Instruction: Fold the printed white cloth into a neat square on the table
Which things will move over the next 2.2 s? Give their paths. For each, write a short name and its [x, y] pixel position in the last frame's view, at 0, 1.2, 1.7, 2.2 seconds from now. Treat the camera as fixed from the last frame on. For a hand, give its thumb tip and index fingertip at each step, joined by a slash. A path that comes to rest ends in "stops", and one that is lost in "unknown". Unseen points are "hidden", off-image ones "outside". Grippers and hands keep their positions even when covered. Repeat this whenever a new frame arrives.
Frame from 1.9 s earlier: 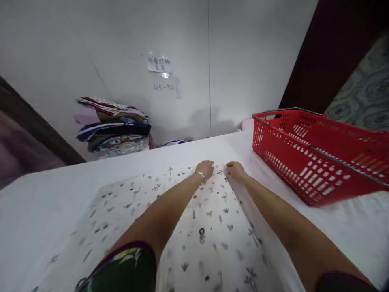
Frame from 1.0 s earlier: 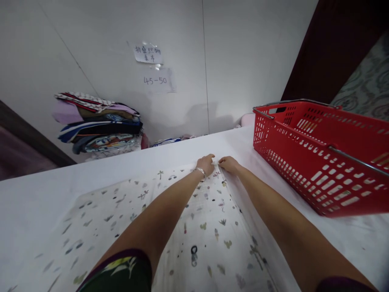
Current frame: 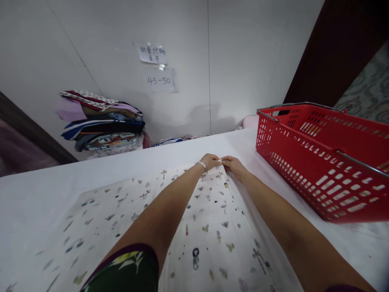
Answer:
left hand: [221, 164]/[220, 163] [218, 162]/[220, 156] [218, 160]/[219, 155] [218, 162]/[219, 159]
right hand: [221, 162]/[221, 162] [221, 179]/[222, 177] [221, 184]/[225, 182] [224, 186]/[229, 184]

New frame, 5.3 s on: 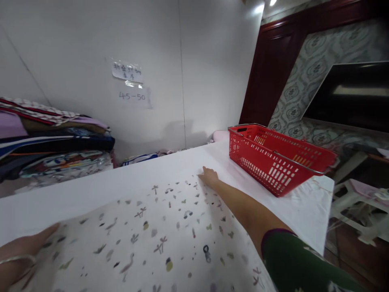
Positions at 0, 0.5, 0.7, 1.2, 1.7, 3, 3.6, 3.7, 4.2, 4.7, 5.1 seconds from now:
printed white cloth: [152, 251] [156, 262] [162, 268] [158, 280] [161, 276] [161, 272] [151, 284] [150, 284] outside outside outside
right hand: [198, 175]/[203, 169] [199, 174]/[204, 174] [202, 169]/[204, 168] [194, 171]/[194, 166] [189, 174]/[186, 173] [190, 173]/[188, 169] [200, 206]/[200, 194] [210, 217]/[209, 203] [229, 259]/[222, 233] [271, 240]/[263, 234] outside/[262, 291]

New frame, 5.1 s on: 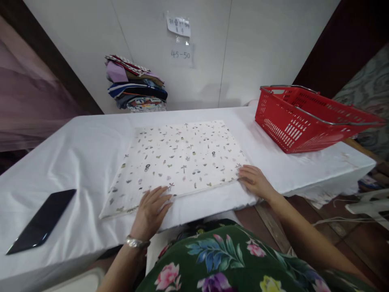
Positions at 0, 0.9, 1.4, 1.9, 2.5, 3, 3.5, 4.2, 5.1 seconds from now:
printed white cloth: [181, 158] [182, 158] [182, 158] [184, 156] [193, 158] [191, 160] stops
left hand: [169, 203]/[171, 196] [191, 190]/[192, 190] [192, 189]/[193, 189] [184, 197]/[187, 189] [147, 209]/[157, 196] [116, 219]/[121, 209] [111, 218]/[117, 213] [113, 217]/[118, 213] [131, 213]/[136, 205]
right hand: [243, 180]/[238, 175] [243, 178]/[238, 174] [245, 176]/[241, 175] [256, 179]/[247, 172] [256, 178]/[248, 174] unknown

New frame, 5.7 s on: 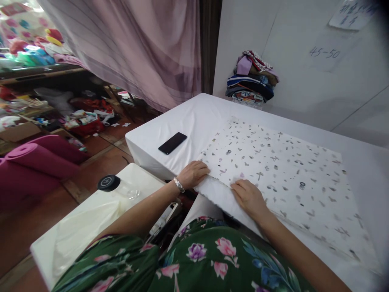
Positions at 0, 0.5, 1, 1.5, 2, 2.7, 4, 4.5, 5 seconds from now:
printed white cloth: [278, 170] [279, 171] [278, 171] [277, 170] [277, 170] [276, 170] [276, 171] [275, 171] [270, 165]
left hand: [206, 175]/[210, 173] [207, 171]/[211, 170] [205, 169]/[211, 169] [205, 166]/[210, 166] [205, 172]/[208, 171] [202, 172]/[204, 174] [201, 178]/[203, 179] [208, 178]/[215, 174] [230, 184]/[230, 185]
right hand: [234, 190]/[231, 188] [233, 190]/[230, 183] [239, 188]/[232, 178] [242, 187]/[234, 180] [235, 190]/[232, 186] [232, 190]/[231, 190] [235, 192]/[228, 187] [233, 189]/[228, 185] [239, 191]/[237, 187]

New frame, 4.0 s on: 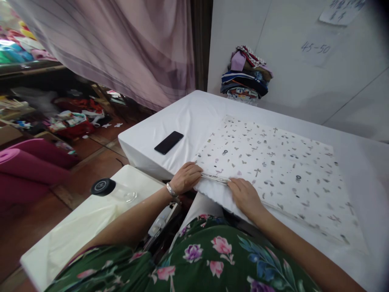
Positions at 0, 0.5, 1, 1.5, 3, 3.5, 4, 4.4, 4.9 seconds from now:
printed white cloth: [274, 166] [273, 167] [268, 161] [266, 158] hidden [253, 165] [253, 158] [260, 150] [269, 147]
left hand: [200, 177]/[202, 178] [207, 176]/[214, 172] [229, 181]/[229, 182] [232, 179]/[230, 178] unknown
right hand: [234, 188]/[228, 184] [233, 186]/[227, 182] [238, 188]/[236, 184] [297, 214]/[287, 202] unknown

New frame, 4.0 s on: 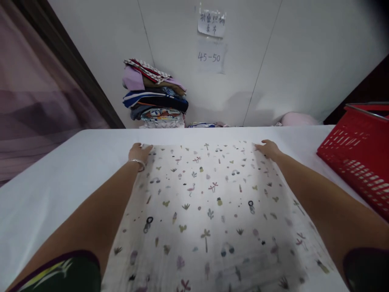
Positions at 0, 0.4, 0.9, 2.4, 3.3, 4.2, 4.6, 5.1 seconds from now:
printed white cloth: [207, 209] [207, 209] [212, 225] [222, 235] [221, 230] [220, 231] [220, 231] [222, 239]
left hand: [152, 146]/[141, 144] [137, 210]/[132, 194] outside outside outside outside outside outside
right hand: [254, 145]/[261, 142] [289, 190]/[289, 182] [342, 259]/[332, 239] outside outside outside outside outside

